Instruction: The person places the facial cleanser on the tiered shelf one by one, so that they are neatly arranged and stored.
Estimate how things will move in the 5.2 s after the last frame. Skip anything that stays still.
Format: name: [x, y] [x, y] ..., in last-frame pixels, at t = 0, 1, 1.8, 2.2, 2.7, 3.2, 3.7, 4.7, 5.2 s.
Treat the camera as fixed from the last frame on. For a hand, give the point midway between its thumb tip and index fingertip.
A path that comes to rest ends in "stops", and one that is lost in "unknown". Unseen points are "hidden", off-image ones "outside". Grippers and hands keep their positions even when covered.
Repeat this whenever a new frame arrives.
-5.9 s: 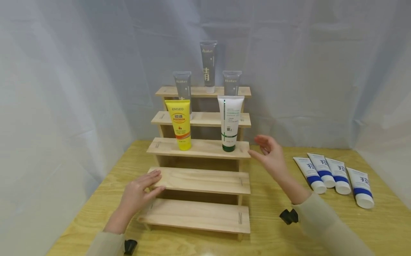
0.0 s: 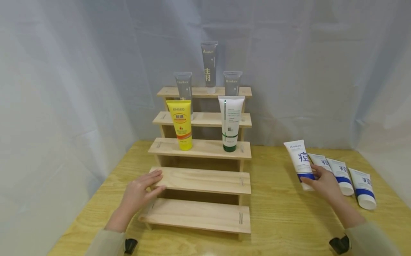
white tube with blue band: [301, 164] [281, 165] [259, 164] [241, 161] [215, 158] [193, 158] [182, 157] [175, 159] [175, 159]
right hand: [294, 170] [272, 173] [251, 173] [232, 170] [209, 168] [188, 167] [177, 167] [170, 166] [170, 166]

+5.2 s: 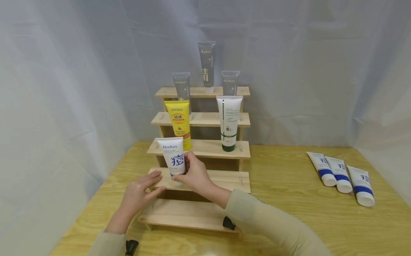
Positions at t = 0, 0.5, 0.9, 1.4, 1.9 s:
right hand: [169, 167] [169, 166] [172, 164] [194, 165] [229, 166]

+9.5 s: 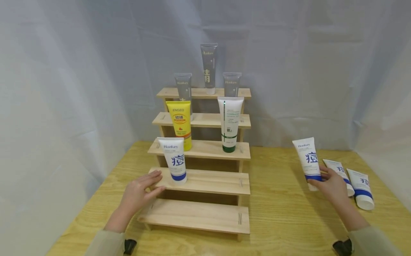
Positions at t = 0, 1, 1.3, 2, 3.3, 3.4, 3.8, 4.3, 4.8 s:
white tube with blue band: [308, 163] [307, 162] [304, 160] [289, 158] [244, 158] [241, 158] [232, 160] [228, 161] [229, 161]
right hand: [302, 171] [295, 171] [290, 170] [276, 171] [235, 167] [231, 167] [222, 169] [219, 171] [218, 171]

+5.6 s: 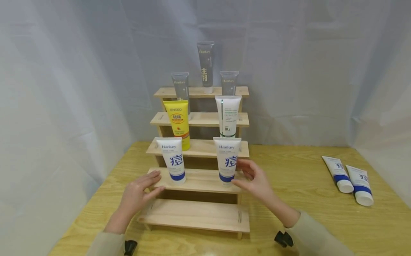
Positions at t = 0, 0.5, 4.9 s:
right hand: [226, 170] [245, 170] unknown

